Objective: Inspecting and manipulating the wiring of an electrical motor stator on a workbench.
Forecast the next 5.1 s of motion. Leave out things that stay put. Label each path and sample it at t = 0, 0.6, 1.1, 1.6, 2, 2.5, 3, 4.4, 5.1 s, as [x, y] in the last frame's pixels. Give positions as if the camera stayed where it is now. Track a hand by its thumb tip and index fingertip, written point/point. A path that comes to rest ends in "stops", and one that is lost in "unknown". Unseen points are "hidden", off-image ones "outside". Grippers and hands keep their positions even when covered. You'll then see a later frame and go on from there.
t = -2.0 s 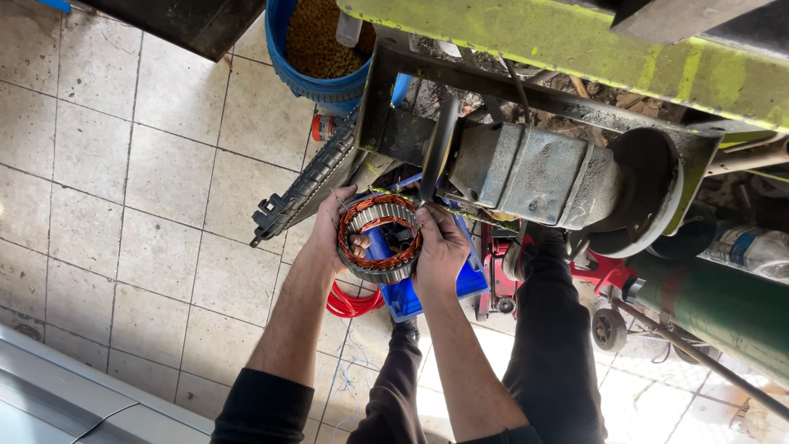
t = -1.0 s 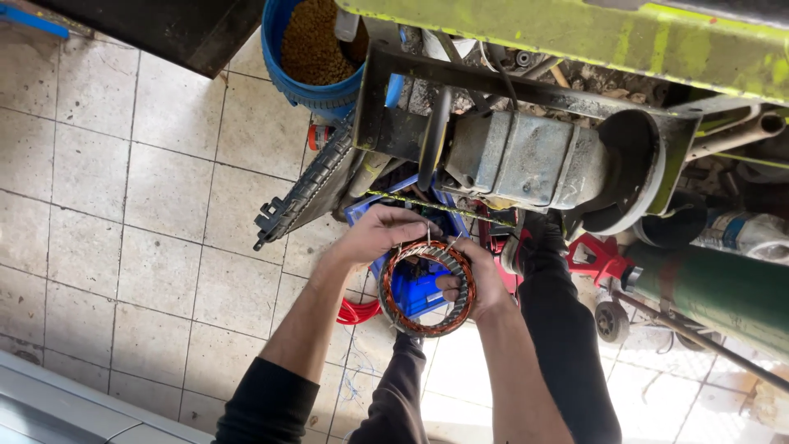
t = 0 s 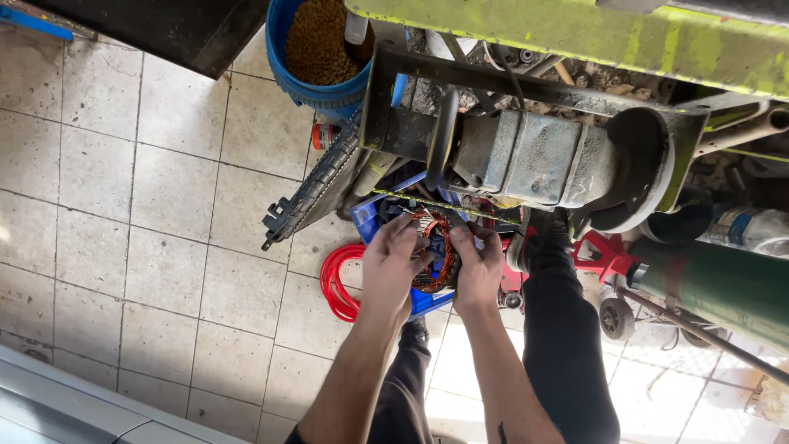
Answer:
ring-shaped motor stator with copper windings: [428, 250] [428, 244] [426, 239] [428, 236] [428, 234] [432, 236] [436, 230] stops
left hand: [412, 230]/[410, 218] [419, 205]/[422, 202] [429, 199]/[428, 197] [431, 200]/[430, 197] [433, 202]/[433, 198] [426, 203]/[425, 200] [426, 198]/[428, 195] [440, 197]/[439, 198] [441, 199]/[440, 199]
right hand: [458, 230]/[466, 226] [450, 229]/[459, 226] [453, 215]/[458, 214] [453, 216]/[459, 216] [455, 216]/[459, 214] [447, 218]/[454, 216] [441, 213]/[464, 213] [450, 216]/[470, 217] [452, 217]/[471, 216]

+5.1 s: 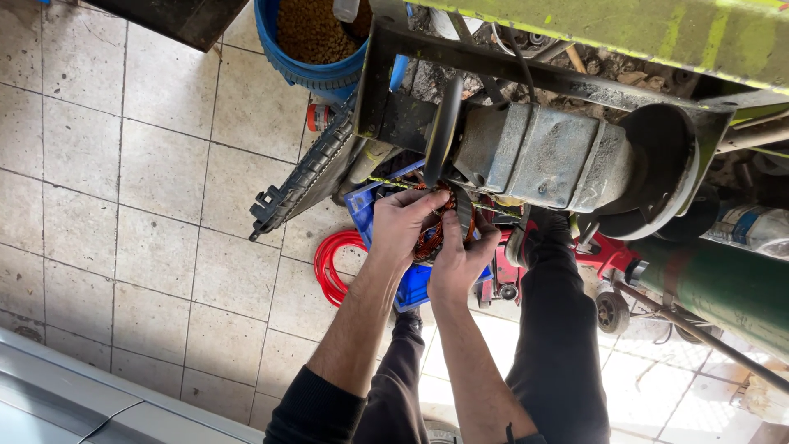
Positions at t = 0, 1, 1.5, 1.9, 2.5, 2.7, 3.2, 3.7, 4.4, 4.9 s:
ring-shaped motor stator with copper windings: [440, 223] [422, 234] [400, 246] [376, 257] [371, 274] [378, 265] [384, 226] [383, 218] [376, 218] [377, 207]
left hand: [442, 195]/[440, 194] [413, 208]/[410, 196] [402, 231]/[385, 208] [313, 246]/[339, 246] [328, 236]/[338, 253] [330, 231]/[342, 246] [340, 191]/[360, 196] [343, 179]/[349, 194] [335, 176]/[349, 182] [341, 163]/[341, 186]
right hand: [452, 215]/[473, 213] [437, 227]/[453, 223] [435, 229]/[437, 228] [430, 234]/[415, 244] [419, 256]/[411, 250] [424, 230]/[415, 233] [433, 210]/[431, 205] [430, 204]/[430, 207] [420, 208]/[422, 204] [420, 199]/[424, 193]

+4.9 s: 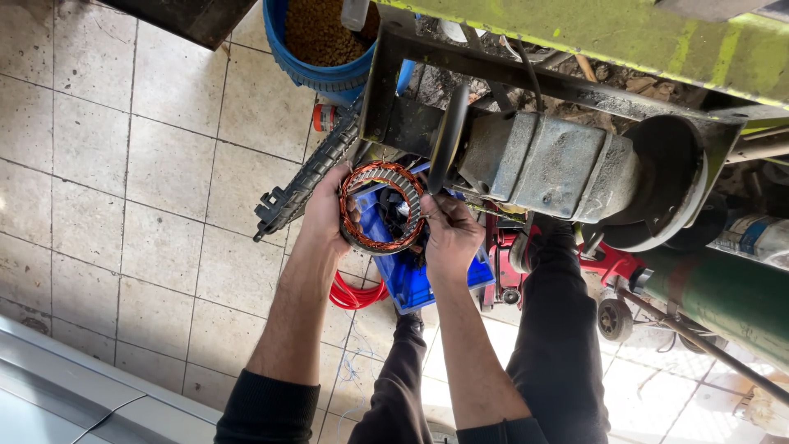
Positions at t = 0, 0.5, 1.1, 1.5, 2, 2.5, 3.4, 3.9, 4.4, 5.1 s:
ring-shaped motor stator with copper windings: [382, 207] [381, 207] [378, 207] [378, 207] [376, 210] [374, 236] [442, 255] [440, 243] stops
left hand: [346, 162]/[347, 186] [344, 163]/[341, 192] [342, 163]/[340, 190] [340, 163]/[342, 187] [340, 166]/[342, 193] [332, 201]/[340, 217] [439, 220]/[425, 203] [444, 196]/[443, 195] stops
right hand: [425, 199]/[429, 194] [424, 199]/[427, 198] [422, 200]/[424, 198] [420, 200]/[424, 196] [420, 201]/[423, 200] [429, 211]/[417, 205] [476, 216]/[464, 223] [468, 203]/[458, 210] stops

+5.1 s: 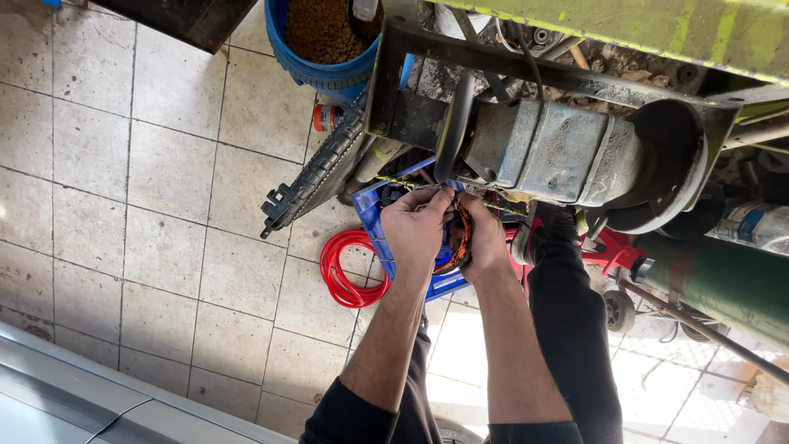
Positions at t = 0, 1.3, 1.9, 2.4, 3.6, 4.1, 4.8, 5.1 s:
ring-shaped motor stator with copper windings: [440, 233] [423, 241] [423, 239] [443, 228] [426, 229] [420, 258] [412, 233] [412, 227]
left hand: [446, 186]/[444, 188] [420, 206]/[412, 194] [420, 200]/[416, 189] [431, 196]/[432, 191] [434, 214]/[425, 197] [388, 211]/[398, 226] [421, 201]/[415, 185] [430, 183]/[424, 175]
right hand: [466, 194]/[454, 201] [446, 209]/[438, 204] [448, 207]/[438, 202] [447, 209]/[462, 206] [460, 206]/[457, 204] [458, 207]/[423, 226] [440, 226]/[428, 213] [437, 222]/[426, 206]

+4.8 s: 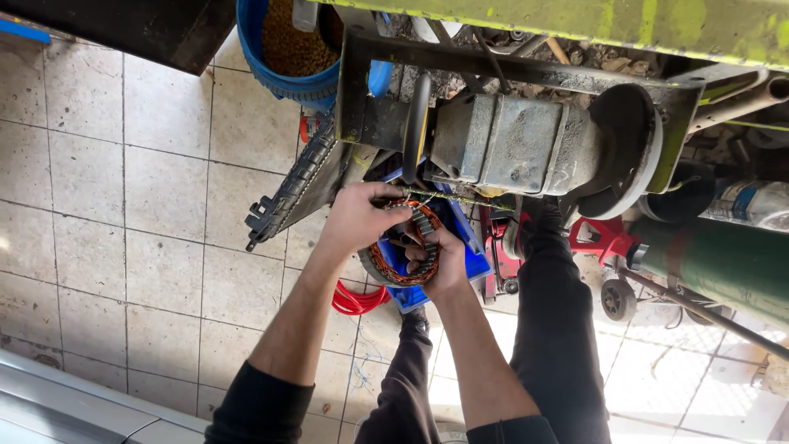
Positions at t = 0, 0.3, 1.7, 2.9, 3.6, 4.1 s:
ring-shaped motor stator with copper windings: [402, 244] [401, 238] [391, 226] [389, 228] [388, 229] [387, 236]
left hand: [407, 213]/[401, 197] [414, 194]/[408, 187] [392, 216]/[383, 182] [384, 219]/[379, 184] [383, 219]/[379, 185] [379, 223]/[380, 191]
right hand: [429, 235]/[417, 223] [426, 231]/[415, 217] [412, 192]/[413, 188] [407, 194]/[406, 192] [406, 194]/[406, 190] [403, 200]/[406, 197]

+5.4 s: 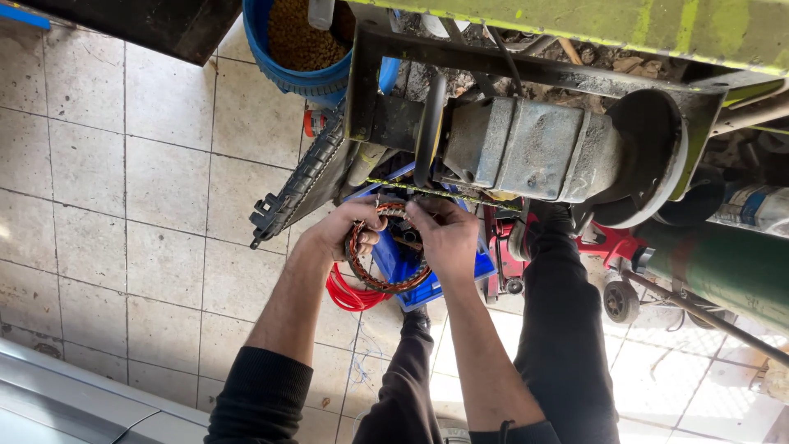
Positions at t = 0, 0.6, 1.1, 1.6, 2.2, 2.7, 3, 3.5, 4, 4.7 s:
ring-shaped motor stator with copper windings: [387, 247] [384, 238] [385, 235] [383, 241] [425, 249] [412, 254] [405, 254] [401, 242] stops
left hand: [377, 223]/[394, 209] [377, 212]/[387, 203] [378, 208]/[383, 205] [373, 218]/[393, 198] [396, 208]/[399, 206] [413, 210]/[416, 197] [409, 214]/[402, 199] [408, 198]/[403, 193] stops
right hand: [411, 205]/[415, 203] [407, 198]/[416, 199] [410, 197]/[417, 196] [405, 203]/[414, 206] [448, 249]/[428, 229] [434, 250]/[422, 234] [433, 247]/[420, 235] [426, 236]/[411, 223] stops

